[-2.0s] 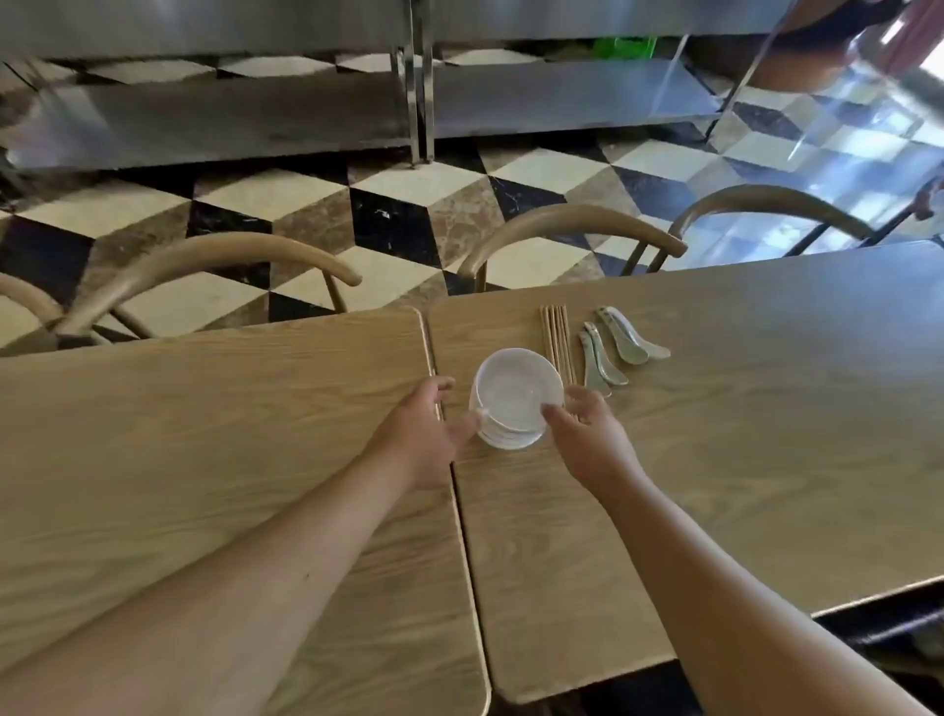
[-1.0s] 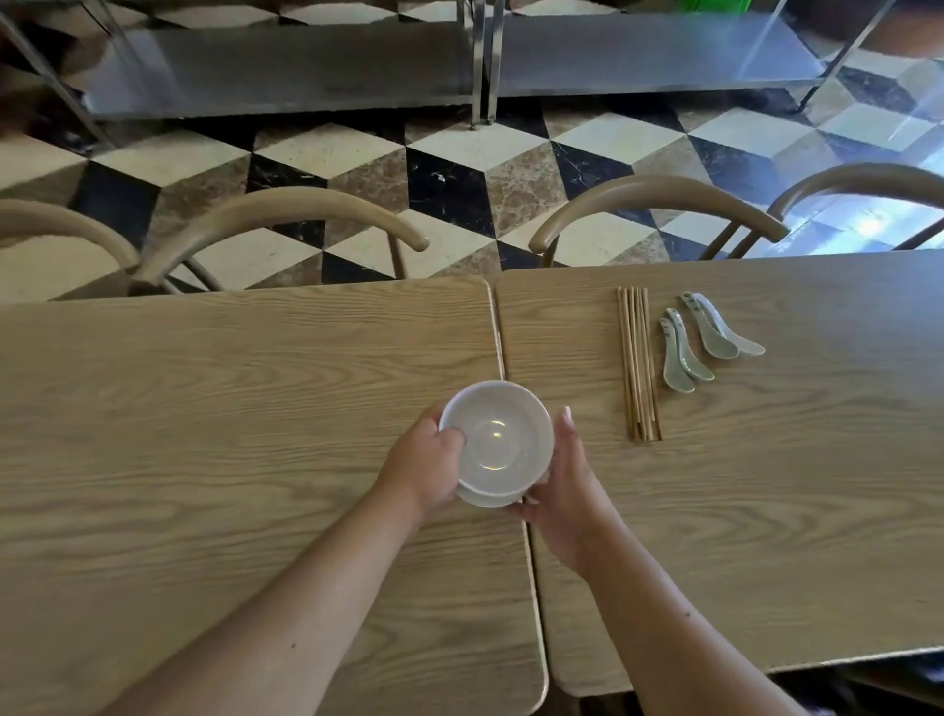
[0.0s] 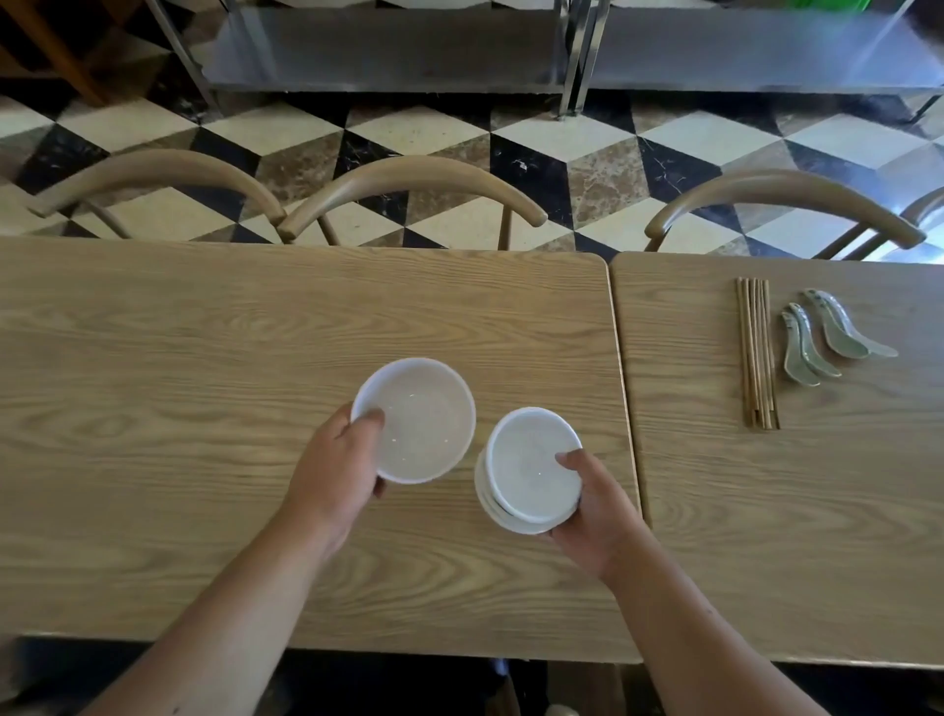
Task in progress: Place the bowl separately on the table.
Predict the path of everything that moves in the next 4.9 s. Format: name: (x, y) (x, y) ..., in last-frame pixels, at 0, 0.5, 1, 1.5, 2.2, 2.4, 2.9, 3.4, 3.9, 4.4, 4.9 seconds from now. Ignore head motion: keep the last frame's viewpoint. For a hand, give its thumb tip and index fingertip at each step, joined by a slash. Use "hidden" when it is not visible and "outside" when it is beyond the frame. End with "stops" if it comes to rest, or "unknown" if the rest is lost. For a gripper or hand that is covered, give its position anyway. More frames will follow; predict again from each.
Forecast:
white bowl: (415, 421) (431, 507) (427, 511) (436, 508) stops
white bowl: (533, 465) (556, 464) (499, 461) (273, 513) (71, 541) (11, 530) outside outside outside stops
white bowl: hidden hidden hidden hidden (163, 597) (117, 585) (45, 554) outside outside outside outside
left hand: (373, 413)/(392, 423) (397, 531)/(409, 508) (400, 548)/(409, 534) (159, 501)/(207, 474) (1, 522)/(4, 557) outside outside outside outside outside outside
right hand: (555, 460)/(535, 448) (575, 456)/(557, 444) (520, 455)/(499, 439) (308, 507)/(317, 480) (180, 497)/(177, 493) (140, 506)/(126, 491) (47, 569)/(63, 518) outside outside outside outside

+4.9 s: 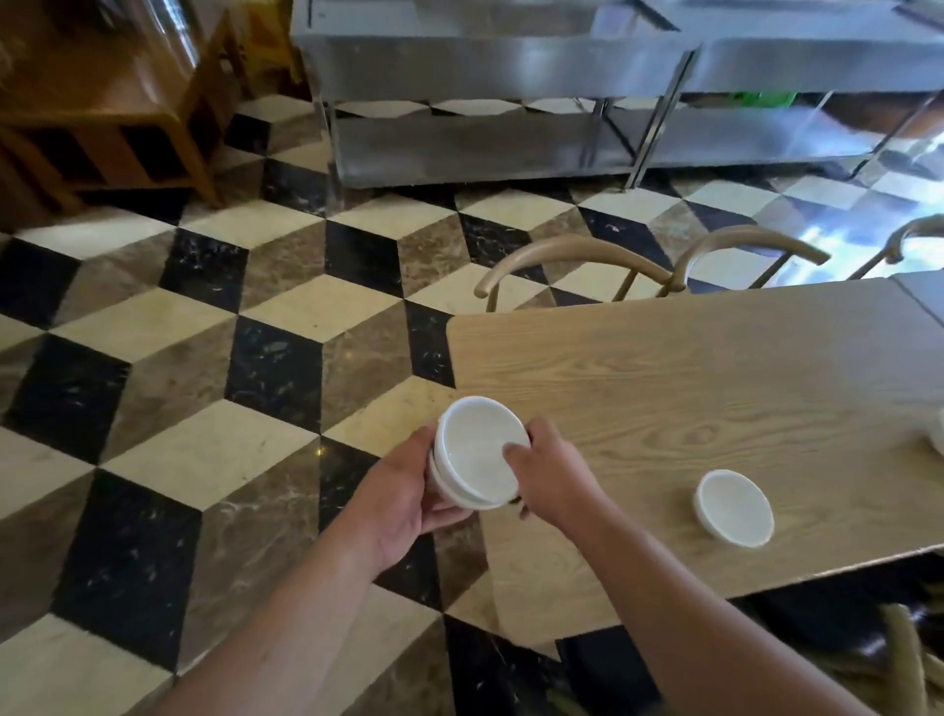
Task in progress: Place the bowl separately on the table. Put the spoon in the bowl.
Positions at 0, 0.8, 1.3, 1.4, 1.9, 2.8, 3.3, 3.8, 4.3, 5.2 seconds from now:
white bowl: (484, 449) (524, 309) (576, 316) (576, 324) (591, 339) stops
white bowl: (454, 487) (478, 314) (512, 263) (518, 261) (563, 265) (636, 234) (702, 203) (770, 274) (797, 315) (801, 315)
left hand: (440, 426)/(463, 433) (470, 289)/(476, 301) (499, 230)/(503, 244) (503, 232)/(508, 239) (548, 235)/(558, 241) (629, 198)/(635, 211) (696, 138)/(692, 154) (758, 174)/(799, 177) (858, 224)/(888, 235) outside
right hand: (513, 442)/(515, 440) (546, 311)/(535, 314) (571, 331)/(572, 334) (567, 337)/(570, 341) (582, 345)/(576, 355) (640, 224)/(640, 228) (688, 185)/(688, 190) (754, 257)/(754, 262) (783, 297)/(787, 304) outside

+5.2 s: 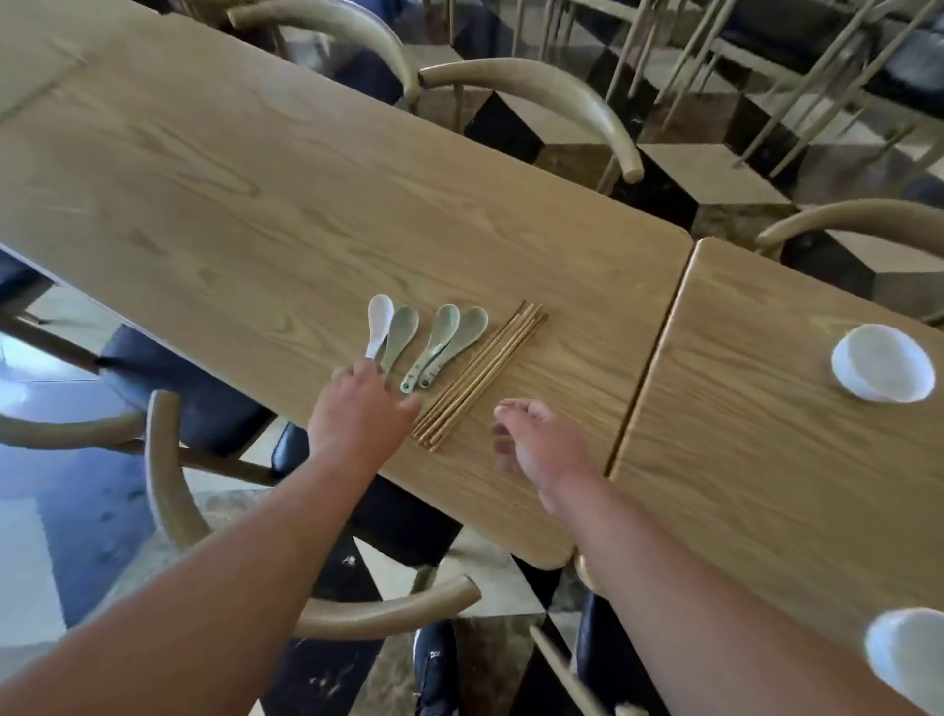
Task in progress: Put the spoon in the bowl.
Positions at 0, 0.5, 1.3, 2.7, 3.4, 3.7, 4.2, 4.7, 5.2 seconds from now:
green ceramic spoon: (459, 341) (459, 341) (442, 328) (864, 531) outside outside outside outside (938, 678)
green ceramic spoon: (435, 341) (435, 341) (428, 316) (843, 509) outside outside outside outside outside
green ceramic spoon: (400, 335) (400, 335) (404, 322) (789, 497) outside outside outside outside outside
white ceramic spoon: (378, 322) (378, 322) hidden hidden hidden hidden hidden hidden outside
left hand: (416, 393)/(372, 377) (444, 370)/(364, 320) (391, 347)/(372, 341) (798, 543)/(786, 552) outside outside outside outside outside
right hand: (496, 407)/(491, 414) (469, 360)/(461, 366) (481, 383)/(468, 389) (857, 562)/(841, 545) outside outside outside outside outside

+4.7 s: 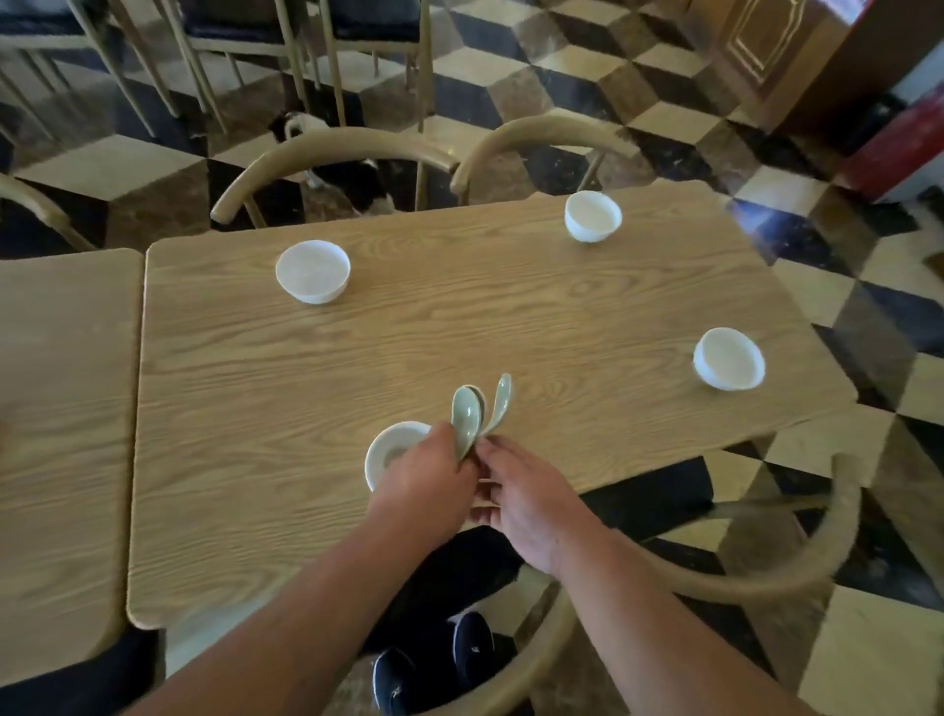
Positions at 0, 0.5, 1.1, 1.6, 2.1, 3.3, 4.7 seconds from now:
green ceramic spoon: (499, 404) (602, 394) (714, 362) (707, 371) (732, 364) (743, 362) (743, 362)
green ceramic spoon: (466, 418) (586, 388) (735, 362) (739, 366) (721, 350) (914, 187) (690, 6)
white ceramic spoon: hidden (617, 374) (778, 346) (782, 349) (759, 338) outside outside
left hand: (466, 447)/(459, 457) (588, 405)/(564, 424) (708, 388)/(695, 400) (711, 394)/(700, 402) (680, 421)/(694, 424) (881, 218)/(884, 224) (662, 46)/(657, 45)
right hand: (475, 443)/(450, 448) (613, 412)/(597, 418) (781, 354)/(782, 367) (765, 361)/(784, 377) (811, 354)/(806, 358) (909, 221)/(886, 238) (658, 26)/(666, 39)

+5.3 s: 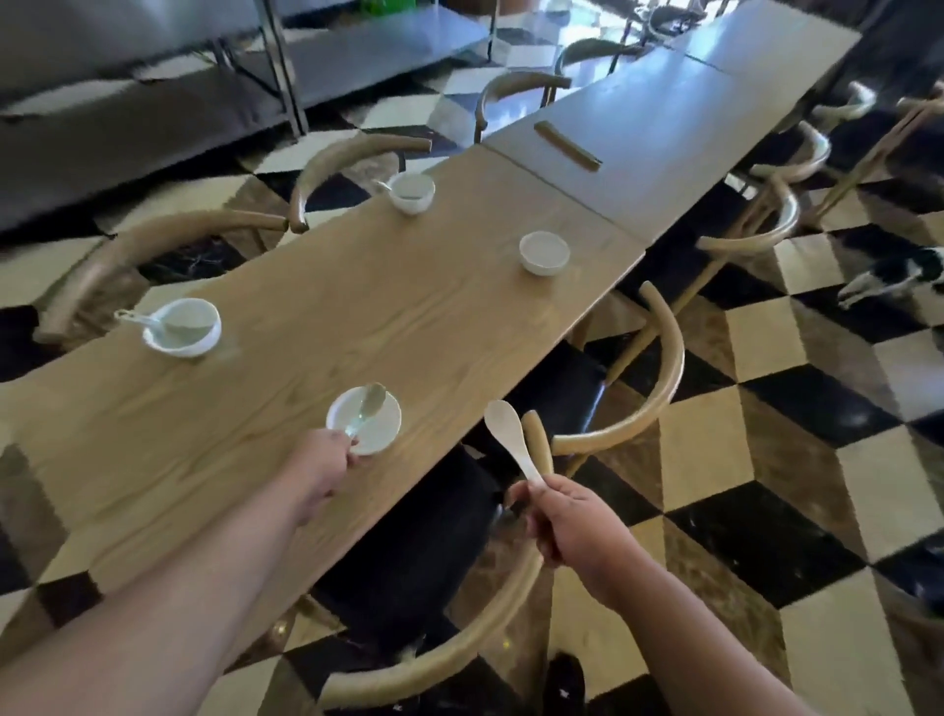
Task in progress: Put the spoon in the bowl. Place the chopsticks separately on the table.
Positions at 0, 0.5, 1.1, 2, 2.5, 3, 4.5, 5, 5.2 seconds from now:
green ceramic spoon: (366, 409) (365, 428) (363, 436) (347, 452) stops
white ceramic spoon: (512, 438) (498, 400) (470, 350) (570, 232) (554, 246) (563, 232) (563, 232) hidden hidden
bundle of wooden chopsticks: (568, 145) (568, 145) (568, 145) (568, 145) (568, 145) (568, 145) (578, 146) (581, 172) (571, 198)
left hand: (345, 443)/(362, 450) (358, 447)/(370, 468) (351, 448)/(356, 474) (558, 267)/(561, 278) (583, 264)/(535, 260) (611, 177)/(544, 176) (586, 161)/(557, 159) (575, 158)/(585, 175) (559, 185)/(571, 203)
right hand: (535, 482)/(512, 496) (533, 424)/(520, 444) (503, 369)/(488, 380) (597, 231)/(597, 238) (577, 246)/(580, 253) (601, 180)/(598, 159) (581, 149)/(586, 152) (578, 175)/(581, 181) (567, 196)/(570, 202)

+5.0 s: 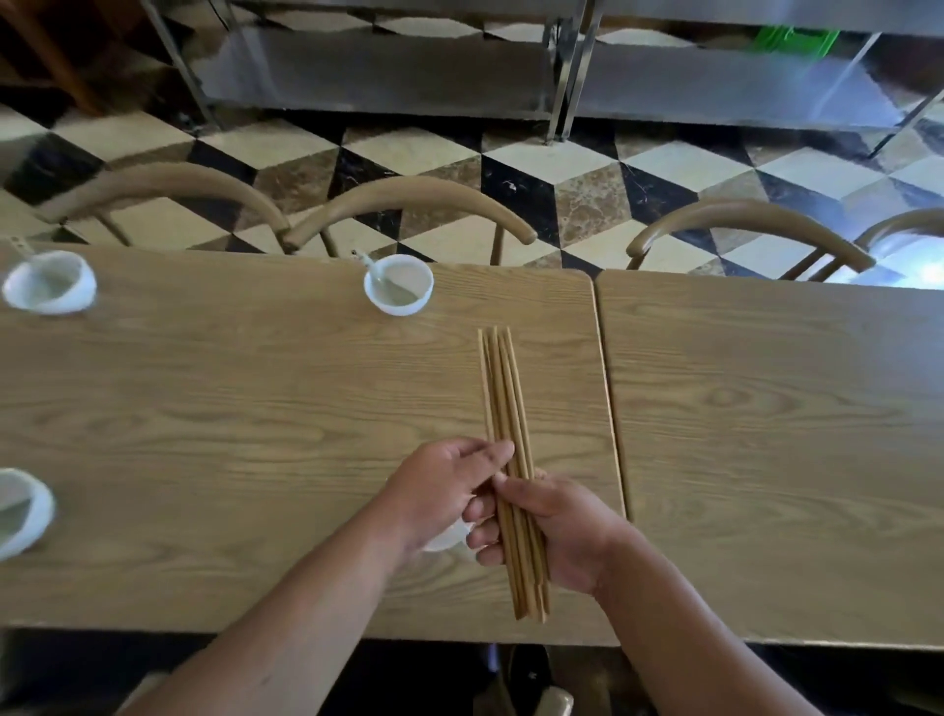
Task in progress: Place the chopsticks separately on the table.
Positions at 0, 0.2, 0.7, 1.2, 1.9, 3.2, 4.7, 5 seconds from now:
bundle of wooden chopsticks: (513, 472) (404, 511) (361, 503) (410, 494) (391, 459) (396, 443) (463, 491) (468, 495)
wooden chopstick: hidden hidden hidden (358, 476) (283, 472) (312, 500) (345, 517) (371, 508)
wooden chopstick: hidden hidden hidden (362, 502) (325, 472) (346, 475) (390, 517) (390, 517)
left hand: (508, 447)/(507, 487) (400, 476)/(399, 518) (350, 471)/(356, 512) (374, 473)/(386, 501) (325, 438)/(343, 440) (337, 475)/(357, 498) (356, 491)/(347, 515) (370, 498)/(365, 508)
right hand: (489, 477)/(460, 497) (378, 509)/(338, 534) (334, 503)/(296, 522) (370, 505)/(353, 512) (361, 497)/(357, 506) (347, 447)/(354, 468) (424, 498)/(420, 507) (432, 502)/(426, 512)

